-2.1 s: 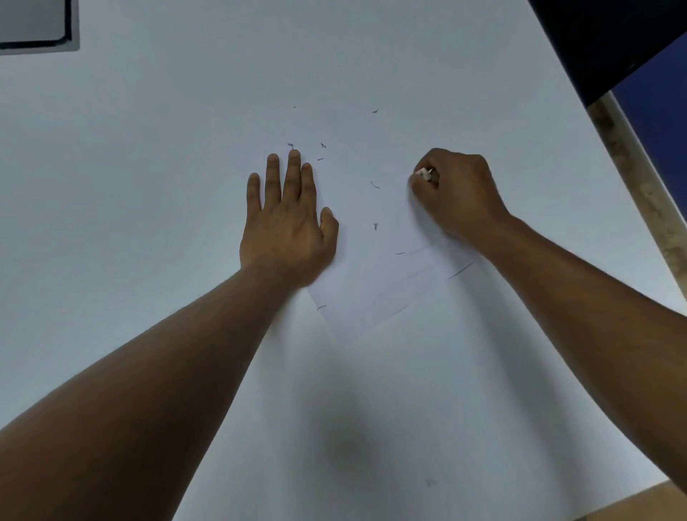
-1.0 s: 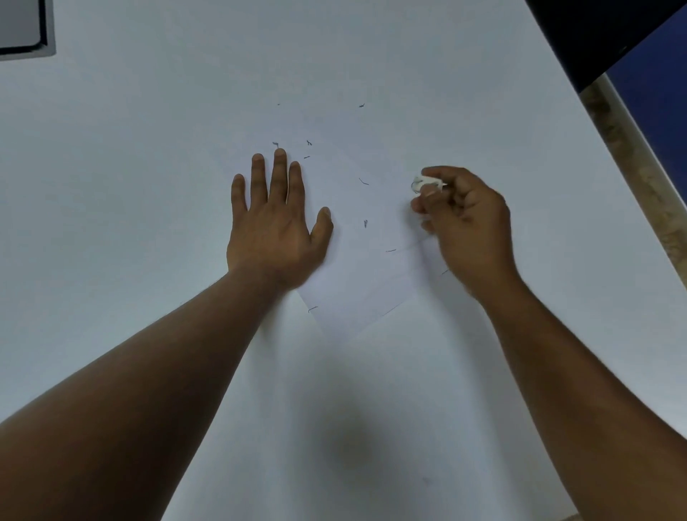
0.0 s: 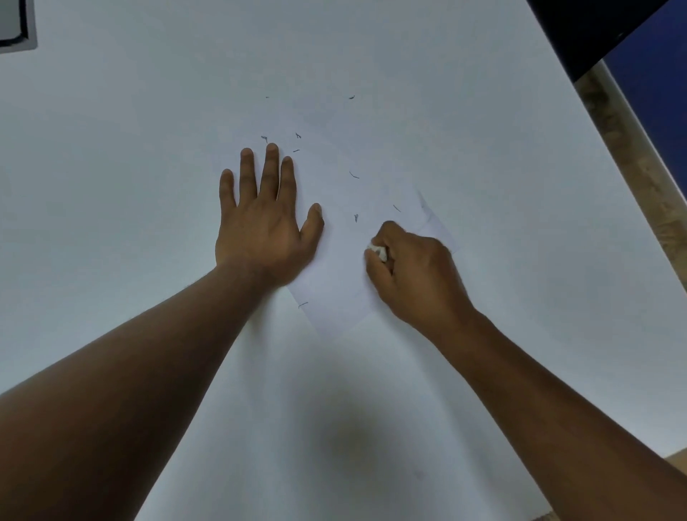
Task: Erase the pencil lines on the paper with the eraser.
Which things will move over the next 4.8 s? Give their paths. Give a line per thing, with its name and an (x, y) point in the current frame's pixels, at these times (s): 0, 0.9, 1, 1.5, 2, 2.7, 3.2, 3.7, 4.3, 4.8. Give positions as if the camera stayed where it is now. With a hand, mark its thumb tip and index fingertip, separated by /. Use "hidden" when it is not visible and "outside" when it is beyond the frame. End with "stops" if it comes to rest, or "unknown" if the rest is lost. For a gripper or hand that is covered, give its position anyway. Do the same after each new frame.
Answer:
small white eraser: (378, 252) (445, 211) (431, 214) (447, 220) (446, 202) (446, 176) (420, 198) (411, 203) (416, 213) (358, 211)
right hand: (377, 246)/(385, 254) (444, 209)/(449, 212) (431, 212)/(435, 215) (448, 216)/(453, 223) (443, 228)/(443, 231) (440, 181)/(438, 176) (423, 199)/(416, 199) (425, 201)/(407, 195) (429, 211)/(414, 205) (368, 210)/(357, 199)

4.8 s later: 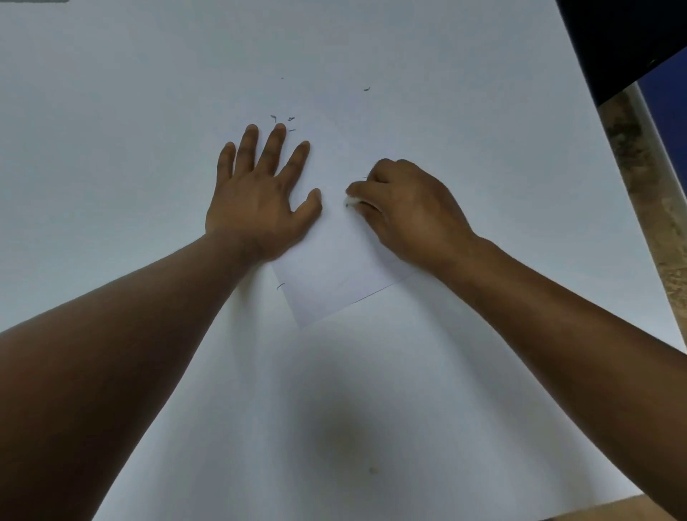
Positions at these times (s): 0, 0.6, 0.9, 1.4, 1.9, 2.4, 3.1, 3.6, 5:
small white eraser: (353, 201) (344, 289) (336, 280) (310, 278) (356, 255) (373, 246) (348, 285) (393, 262) (435, 198)
left hand: (315, 190)/(300, 141) (315, 191)/(299, 141) (314, 190)/(298, 139) (313, 190)/(299, 141) (306, 184)/(299, 142) (342, 292)/(340, 199) (343, 310)/(345, 203) stops
right hand: (363, 201)/(355, 190) (347, 289)/(348, 291) (339, 280)/(341, 287) (320, 282)/(313, 271) (355, 254)/(351, 248) (374, 245)/(364, 241) (350, 280)/(355, 284) (394, 260)/(397, 265) (436, 198)/(434, 201)

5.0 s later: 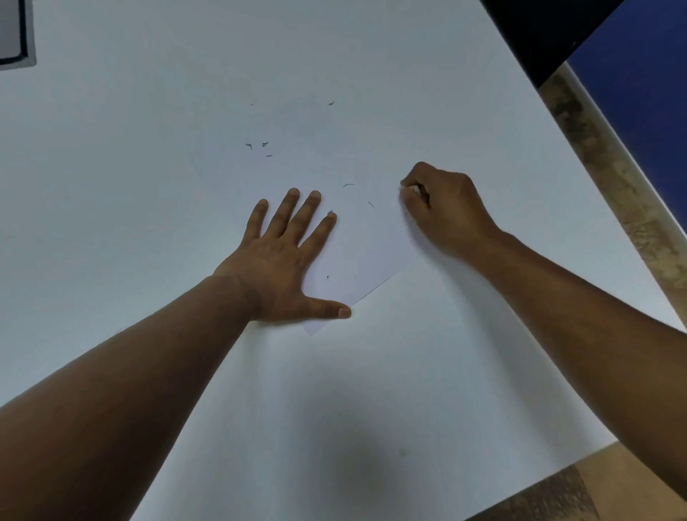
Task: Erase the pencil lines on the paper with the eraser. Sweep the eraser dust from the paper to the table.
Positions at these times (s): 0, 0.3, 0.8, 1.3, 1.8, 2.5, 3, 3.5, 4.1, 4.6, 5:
small white eraser: (411, 188) (407, 203) (377, 223) (383, 196) (381, 176) (393, 169) (414, 157) (403, 135) (332, 75) (329, 81) (329, 81)
dark eraser dust: (302, 170) (302, 170) (302, 170) (302, 170) (302, 170) (302, 170) (302, 170) (302, 170) (302, 170) (302, 170) (336, 139)
left hand: (349, 307)/(330, 207) (347, 307)/(330, 207) (342, 280)/(331, 208) (381, 196)/(383, 197) (358, 163)/(374, 166) (379, 165)/(388, 167) (374, 177)/(369, 172) (317, 197)/(320, 187) (268, 213)/(246, 201) (246, 219)/(237, 192) (242, 214)/(232, 183)
right hand: (412, 188)/(411, 191) (403, 202)/(404, 204) (380, 232)/(374, 225) (393, 201)/(374, 201) (394, 169)/(382, 156) (404, 170)/(386, 164) (417, 157)/(401, 138) (402, 145)/(402, 132) (345, 80)/(333, 75) (318, 123)/(298, 105) (247, 187)/(254, 154)

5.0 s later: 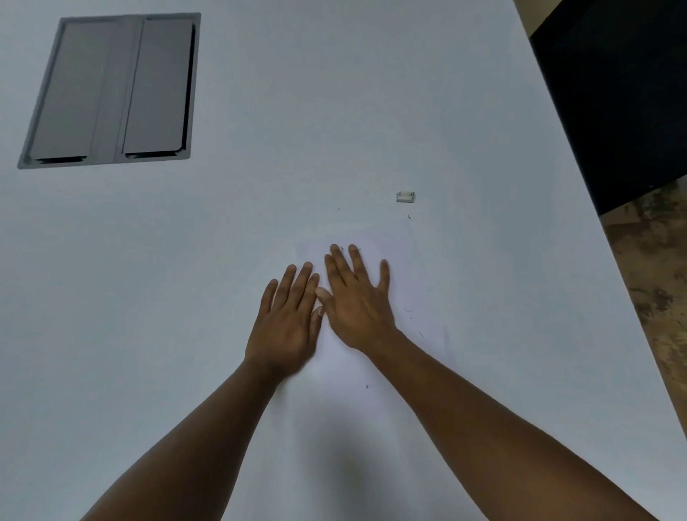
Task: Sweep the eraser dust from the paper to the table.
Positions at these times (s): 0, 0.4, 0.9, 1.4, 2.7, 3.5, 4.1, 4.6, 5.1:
dark eraser dust: (405, 272) (427, 254) (426, 256) (426, 287) (492, 299) (485, 303) stops
left hand: (316, 307)/(312, 275) (315, 308)/(313, 275) (315, 308)/(313, 274) (327, 317)/(313, 276) (327, 315)/(313, 276) (327, 316)/(315, 276) (336, 321)/(316, 276) stops
right hand: (324, 287)/(333, 255) (364, 276)/(386, 248) (381, 243)/(409, 223) (323, 340)/(342, 299) (412, 354)/(440, 320) (439, 385)/(466, 350) (367, 414)/(398, 375) (322, 426)/(343, 382) (321, 405)/(349, 364)

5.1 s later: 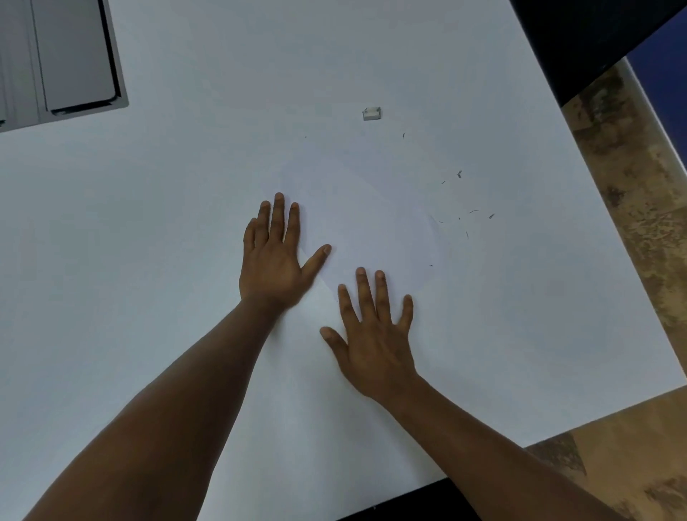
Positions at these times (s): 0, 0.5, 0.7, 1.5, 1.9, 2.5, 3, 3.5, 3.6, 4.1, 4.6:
white sheet of paper: (361, 220) (362, 209) (355, 212) (349, 217) (351, 218) (346, 237) (334, 240) (339, 235) stops
dark eraser dust: (463, 207) (463, 207) (463, 207) (463, 207) (463, 207) (463, 207) (463, 207) (469, 201) (471, 202) (473, 198) (487, 205)
left hand: (322, 244)/(292, 203) (320, 250)/(299, 208) (314, 253)/(297, 211) (320, 257)/(298, 212) (331, 257)/(298, 211) (342, 282)/(318, 238) (332, 290)/(310, 247) (357, 293)/(334, 254) stops
right hand: (327, 324)/(346, 286) (328, 336)/(338, 299) (406, 330)/(421, 300) (418, 292)/(430, 256) (358, 378)/(361, 330) (393, 366)/(392, 317) (442, 310)/(448, 268) (457, 266)/(467, 226) (419, 277)/(425, 235) (451, 240)/(467, 212) (383, 261)/(393, 224)

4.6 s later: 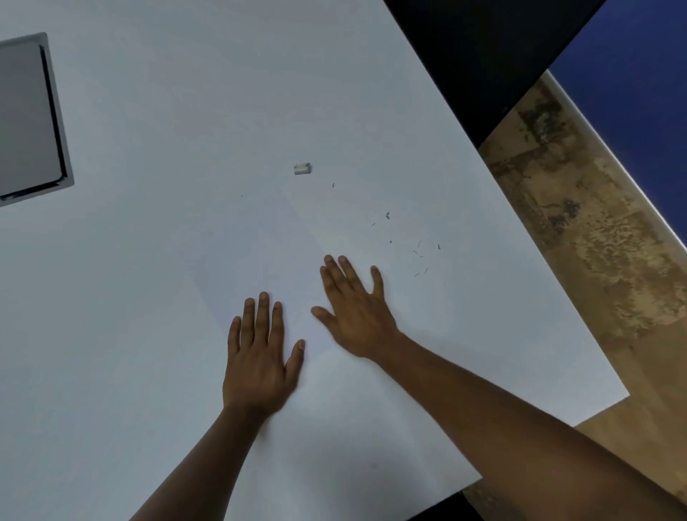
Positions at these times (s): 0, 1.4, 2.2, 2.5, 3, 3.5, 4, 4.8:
dark eraser dust: (409, 244) (424, 233) (437, 224) (455, 233) (444, 221) (452, 225) (454, 231) (469, 220)
left hand: (297, 342)/(273, 304) (291, 338)/(273, 298) (395, 279)/(370, 251) (396, 278)/(375, 250) (398, 275)/(371, 248) stops
right hand: (317, 307)/(328, 269) (368, 302)/(379, 263) (409, 263)/(403, 235) (363, 237)/(356, 213) (342, 210)/(344, 182) (390, 234)/(393, 205) (379, 238)/(379, 209) (463, 260)/(463, 225)

